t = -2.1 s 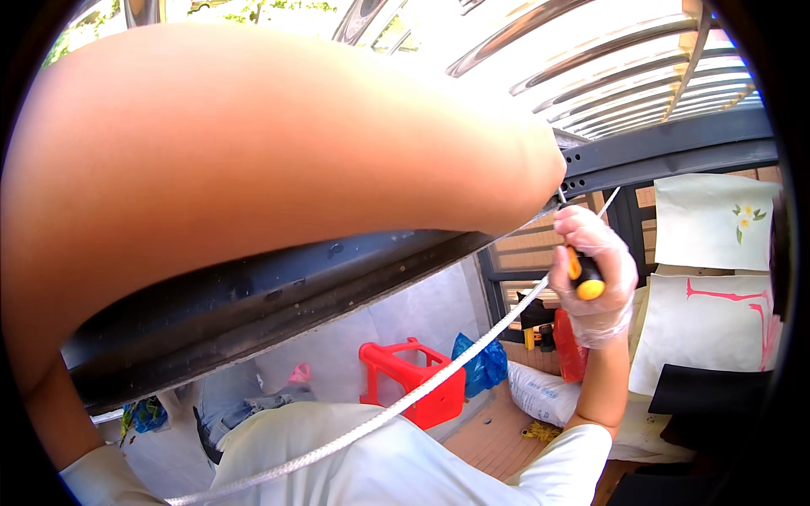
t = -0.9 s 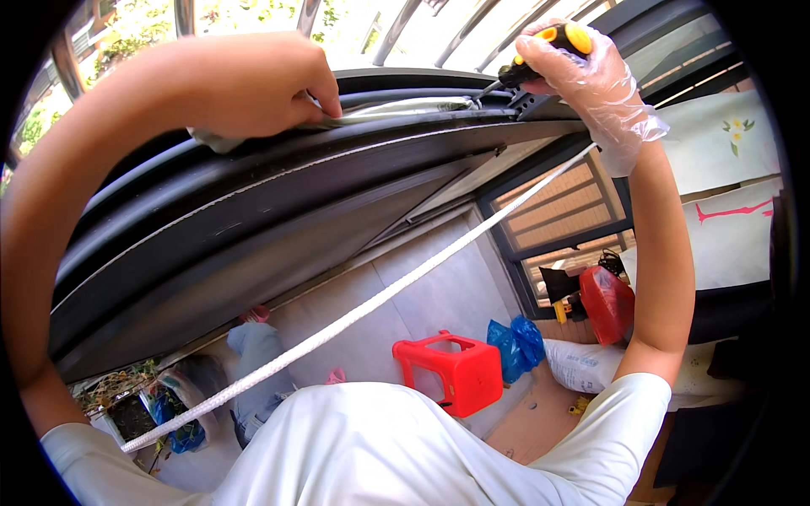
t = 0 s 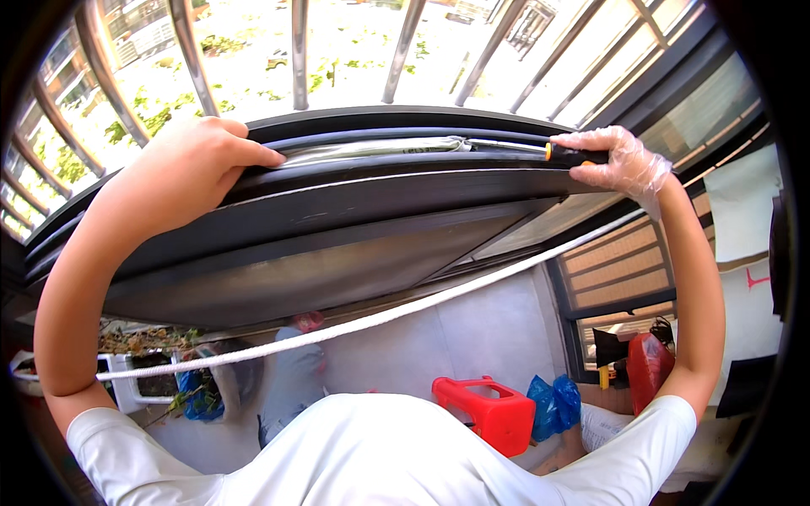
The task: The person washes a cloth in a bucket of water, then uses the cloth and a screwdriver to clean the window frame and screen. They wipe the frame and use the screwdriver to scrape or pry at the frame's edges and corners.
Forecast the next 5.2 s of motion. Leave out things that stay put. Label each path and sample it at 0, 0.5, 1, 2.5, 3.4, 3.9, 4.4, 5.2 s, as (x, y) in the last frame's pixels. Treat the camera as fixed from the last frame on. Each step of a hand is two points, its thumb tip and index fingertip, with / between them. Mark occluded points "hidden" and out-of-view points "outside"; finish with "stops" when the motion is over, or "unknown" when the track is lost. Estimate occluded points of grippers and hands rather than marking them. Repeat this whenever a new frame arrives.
black and yellow screwdriver: (544, 151) (416, 137) (155, 185) (41, 245) (42, 241) (39, 252) (41, 235) (46, 225)
gray-green cleaning cloth: (335, 152) (175, 170) (42, 204) hidden (42, 313) (42, 315) (35, 303) (41, 303)
left hand: (233, 164)/(267, 160) (106, 175)/(122, 159) unknown
right hand: (582, 174)/(560, 141) (459, 155)/(428, 118) (189, 179)/(169, 159) (46, 236)/(50, 229) (52, 226)/(52, 221) (52, 255)/(49, 239) (51, 206)/(44, 202) (59, 203)/(49, 210)

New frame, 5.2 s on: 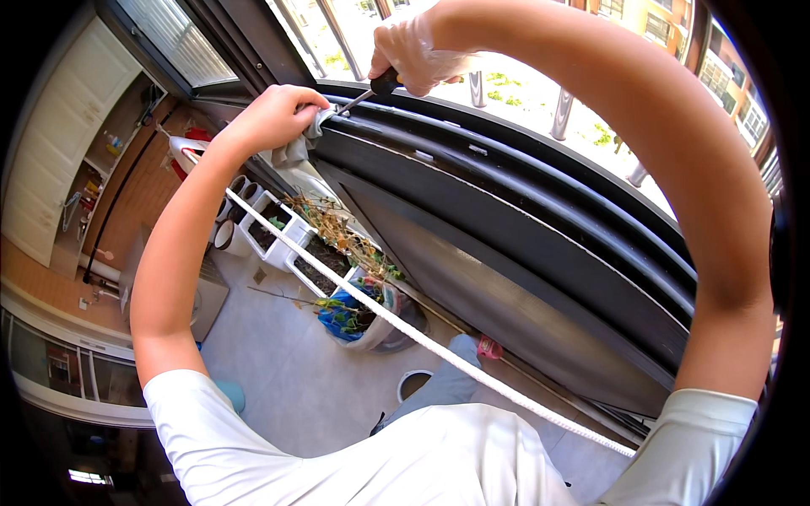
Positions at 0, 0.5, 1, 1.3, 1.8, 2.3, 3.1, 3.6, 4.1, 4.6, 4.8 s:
black and yellow screwdriver: (378, 86) (385, 85) (501, 119) (595, 181) (600, 86) (552, 62) (498, 56) (688, 161) (742, 248) hidden hidden
gray-green cleaning cloth: (299, 142) (314, 136) (365, 159) (417, 168) (420, 139) (413, 145) (414, 161) (592, 256) (709, 339) (728, 399) (730, 402)
left hand: (313, 108)/(325, 101) (330, 105)/(342, 103) (398, 123)/(412, 124) (454, 114)/(480, 114) (437, 125)/(443, 116) (428, 116)/(437, 120) (432, 131)/(449, 141) (635, 227)/(634, 235) (722, 327)/(720, 320) (749, 392)/(747, 390) unknown
right hand: (418, 82)/(392, 76) (420, 80)/(421, 78) (576, 148)/(552, 143) (660, 226)/(627, 166) (679, 86)/(655, 88) outside/(591, 35) outside (674, 43)/(686, 104) (736, 178)/(731, 164) unknown

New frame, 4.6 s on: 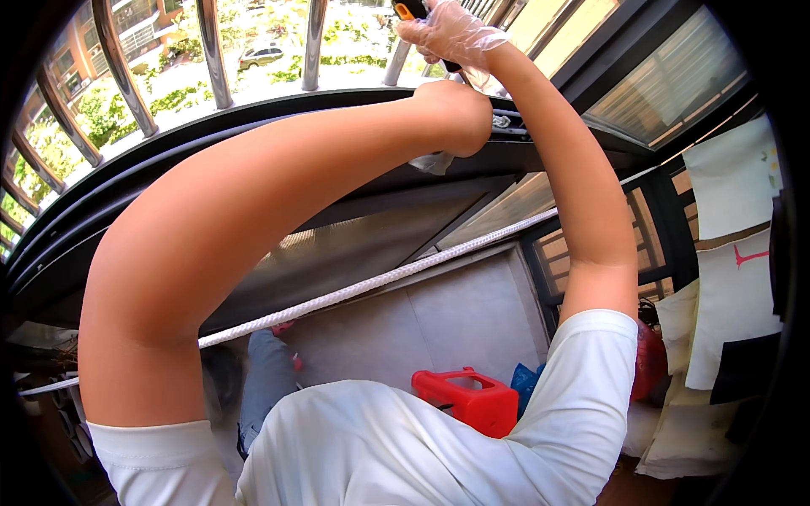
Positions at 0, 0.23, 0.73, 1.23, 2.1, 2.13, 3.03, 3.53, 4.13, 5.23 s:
black and yellow screwdriver: (443, 56) (473, 62) (493, 57) (531, 68) (482, 49) (518, 67) (594, 319) (607, 369) (581, 383) (561, 370)
gray-green cleaning cloth: (437, 161) (446, 159) (464, 156) (462, 144) (278, 150) (279, 147) (242, 76) (293, 42) outside (471, 401)
left hand: (458, 131)/(459, 133) (489, 136)/(488, 135) (471, 124)/(476, 121) (484, 129)/(499, 133) (315, 126)/(341, 118) (318, 126)/(348, 115) (245, 34)/(263, 18) outside unknown
right hand: (395, 35)/(395, 26) (439, 41)/(439, 25) (461, 6)/outside (519, 12)/(531, 11) outside outside/(576, 18) (650, 282)/(641, 280) (657, 342)/(651, 341) (626, 352)/(626, 338) (543, 366)/(557, 351)

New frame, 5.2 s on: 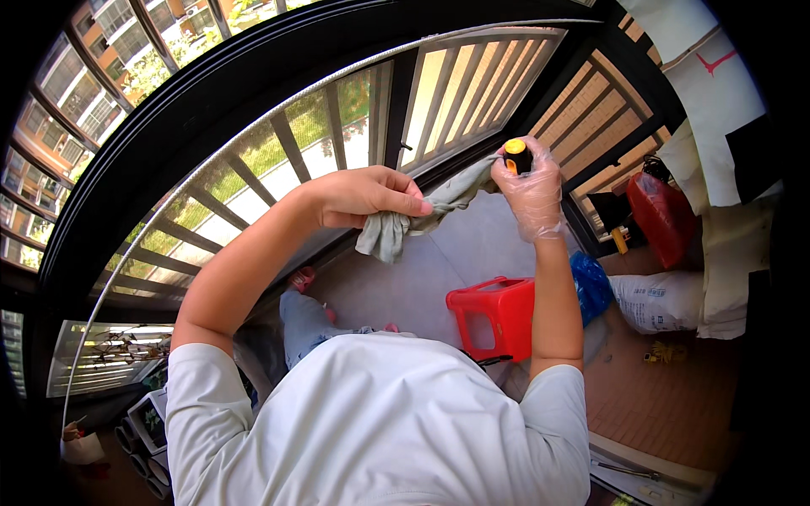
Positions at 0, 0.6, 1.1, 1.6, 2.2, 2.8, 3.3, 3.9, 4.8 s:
black and yellow screwdriver: (518, 164) (458, 205) (473, 204) (445, 137) (444, 88) (446, 61) (392, 46) (438, 42) (530, 223)
gray-green cleaning cloth: (424, 213) (421, 206) (402, 221) (397, 184) (395, 167) (353, 162) (236, 86) (327, 44) (450, 128)
left hand: (430, 207)/(418, 211) (412, 192)/(419, 209) (422, 198)/(424, 195) (368, 231)/(368, 218) (385, 234)/(361, 203) (315, 213)/(322, 215) (165, 121)/(162, 125) (250, 33)/(273, 35) (404, 109)/(395, 98)
right hand: (493, 163)/(504, 147) (436, 211)/(441, 195) (427, 198)/(437, 186) (415, 154)/(404, 123) (426, 110)/(413, 88) (424, 76)/(424, 66) (349, 28)/(357, 28) (410, 41)/(420, 38) (519, 177)/(514, 164)

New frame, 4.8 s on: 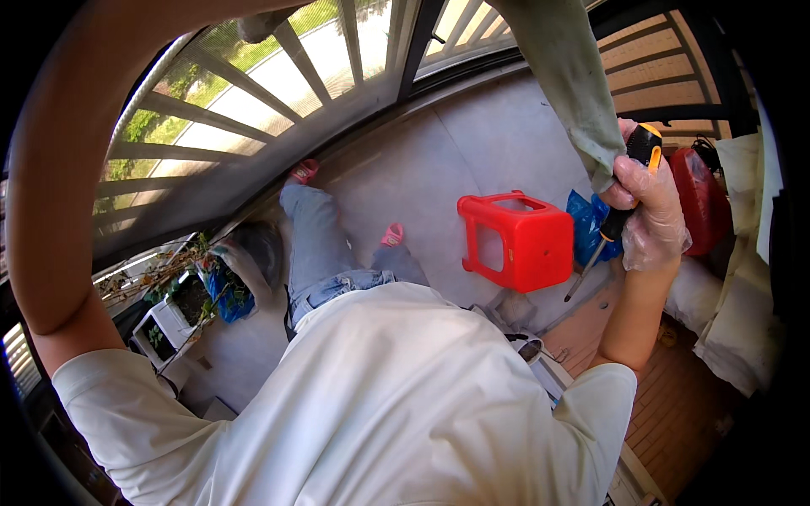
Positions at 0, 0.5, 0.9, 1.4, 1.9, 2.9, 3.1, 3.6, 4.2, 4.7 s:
black and yellow screwdriver: (613, 225) (590, 247) (599, 170) (549, 28) hidden hidden hidden hidden (709, 85) (725, 156)
gray-green cleaning cloth: (557, 57) (498, 173) (492, 138) (489, 41) (397, 73) hidden hidden hidden hidden hidden
left hand: (506, 3)/outside (444, 200)/(431, 171) (435, 151)/(402, 145) (496, 51)/(486, 45) (409, 75)/(398, 70) unknown
right hand: (622, 161)/(612, 130) (592, 189)/(590, 161) (573, 144)/(580, 129) (523, 32)/(526, 15) unknown

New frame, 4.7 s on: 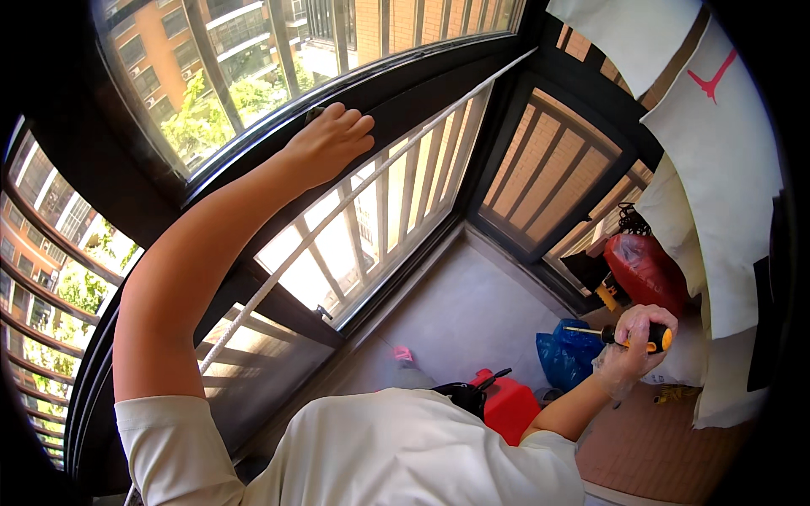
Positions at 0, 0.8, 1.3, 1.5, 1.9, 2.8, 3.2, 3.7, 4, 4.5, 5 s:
black and yellow screwdriver: (609, 334) (635, 231) (637, 276) (647, 247) (656, 216) (647, 194) (602, 162) (561, 139) (558, 139) (514, 127) (475, 195)
gray-green cleaning cloth: (316, 114) (475, 60) (503, 43) (505, 52) (496, 58) (466, 79) (406, 65) (458, 156) (465, 76) (368, 127) (184, 264)
left hand: (348, 149)/(354, 147) (485, 84)/(484, 82) (513, 66)/(510, 64) (508, 72)/(506, 70) (497, 74)/(497, 72) (461, 94)/(459, 88) (414, 96)/(424, 91) (477, 178)/(481, 164) (486, 90)/(487, 79) (385, 131)/(390, 112) (208, 261)/(185, 242)
right hand: (640, 320)/(647, 317) (645, 218)/(650, 221) (651, 259)/(654, 270) (655, 232)/(658, 240) (658, 205)/(663, 208) (639, 184)/(642, 186) (606, 143)/(607, 144) (549, 146)/(552, 136) (551, 136)/(553, 124) (501, 113)/(503, 107) (456, 174)/(458, 164)

